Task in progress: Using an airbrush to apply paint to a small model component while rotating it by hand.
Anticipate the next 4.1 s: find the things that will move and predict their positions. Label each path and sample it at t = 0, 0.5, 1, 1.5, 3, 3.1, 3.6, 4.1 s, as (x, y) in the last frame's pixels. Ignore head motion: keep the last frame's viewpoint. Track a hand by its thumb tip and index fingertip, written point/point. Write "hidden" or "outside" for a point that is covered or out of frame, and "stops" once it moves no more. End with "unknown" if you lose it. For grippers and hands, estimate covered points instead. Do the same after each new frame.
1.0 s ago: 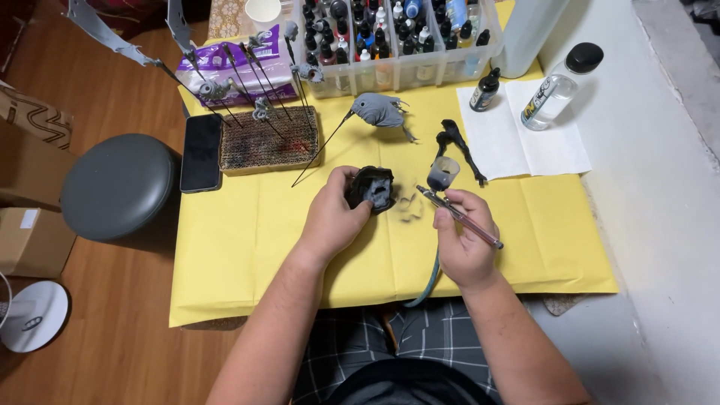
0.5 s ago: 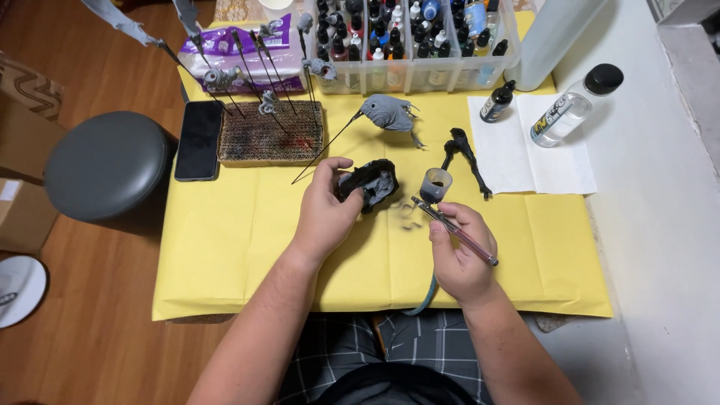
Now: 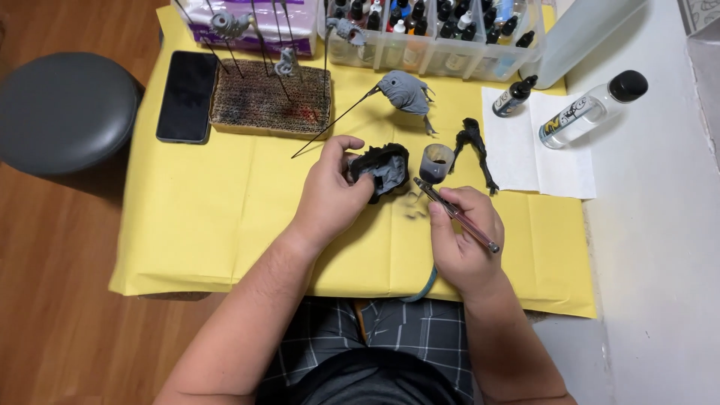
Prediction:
black and gray model part: (381, 171) (381, 172) (380, 172) (380, 173) (380, 174) (381, 173) (381, 181) (394, 188)
airbrush with paint cup: (450, 209) (447, 208) (454, 200) (436, 204) (468, 210) (469, 214) (454, 213) (455, 226)
left hand: (367, 178)/(361, 149) (364, 178)/(360, 149) (364, 179)/(360, 150) (364, 178)/(360, 149) (365, 176)/(360, 142) (365, 173)/(358, 142) (370, 180)/(363, 142) (382, 188)/(381, 150)
right hand: (442, 201)/(445, 193) (439, 201)/(444, 197) (446, 193)/(452, 189) (425, 193)/(431, 188) (458, 203)/(469, 186) (457, 207)/(467, 190) (446, 205)/(449, 189) (449, 219)/(451, 207)

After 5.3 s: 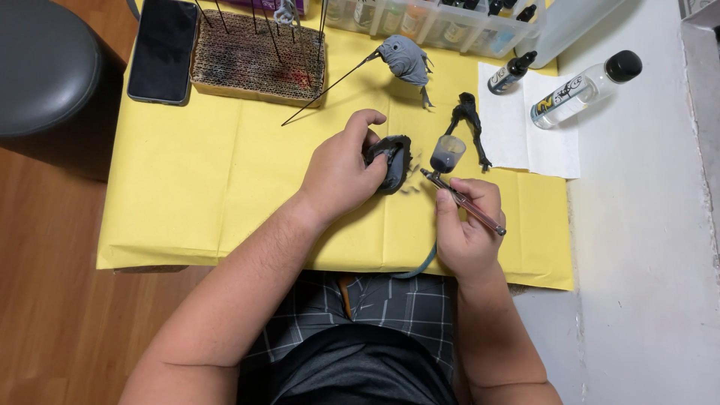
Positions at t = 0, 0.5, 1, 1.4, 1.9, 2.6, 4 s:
black and gray model part: (390, 163) (390, 163) (383, 154) (384, 154) (383, 155) (385, 149) (392, 132)
airbrush with paint cup: (457, 196) (452, 187) (456, 170) (445, 157) (430, 164) (445, 165) (476, 207)
left hand: (379, 158)/(378, 121) (380, 157)/(377, 121) (379, 194)/(365, 106) (362, 180)/(354, 124) (360, 173)/(348, 166) (360, 158)/(353, 153) (358, 145)/(358, 128)
right hand: (449, 189)/(455, 185) (440, 179)/(447, 173) (447, 163)/(450, 149) (438, 151)/(439, 142) (420, 159)/(423, 149) (440, 159)/(441, 147) (468, 201)/(477, 189)

